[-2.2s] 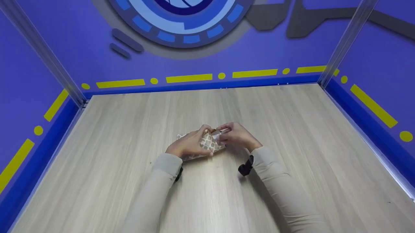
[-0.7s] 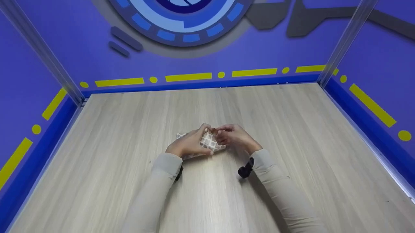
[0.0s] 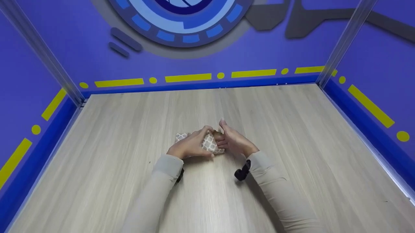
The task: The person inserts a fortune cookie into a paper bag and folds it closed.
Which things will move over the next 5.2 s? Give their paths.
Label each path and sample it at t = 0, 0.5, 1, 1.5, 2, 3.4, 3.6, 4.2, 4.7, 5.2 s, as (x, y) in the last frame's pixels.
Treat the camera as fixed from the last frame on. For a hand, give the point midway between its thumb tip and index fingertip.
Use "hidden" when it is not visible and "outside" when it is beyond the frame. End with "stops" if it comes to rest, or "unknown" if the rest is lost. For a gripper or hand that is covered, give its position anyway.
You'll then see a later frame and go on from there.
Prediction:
patterned paper bag: (201, 143) (200, 143) (200, 144) (198, 145) (198, 145) (199, 141) (201, 139) (208, 132) (212, 132) (213, 133)
left hand: (216, 146) (218, 146) (213, 143) (215, 146) (213, 146) (208, 130) (208, 128) (206, 120) (208, 123) (207, 124)

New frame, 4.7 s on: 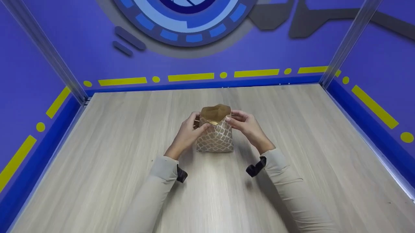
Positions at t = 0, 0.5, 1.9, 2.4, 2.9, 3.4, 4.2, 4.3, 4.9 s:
patterned paper bag: (215, 131) (215, 132) (216, 137) (216, 140) (216, 142) (215, 144) (216, 141) (216, 142) (217, 145)
right hand: (229, 118) (230, 120) (233, 122) (232, 123) (233, 127) (231, 128) (230, 125) (230, 124) (221, 127)

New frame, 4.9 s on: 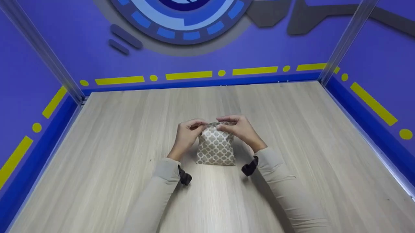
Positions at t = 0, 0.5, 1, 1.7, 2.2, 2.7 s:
left hand: (209, 127) (209, 128) (206, 126) (205, 129) (203, 131) (202, 135)
right hand: (220, 125) (219, 128) (225, 127) (230, 130) stops

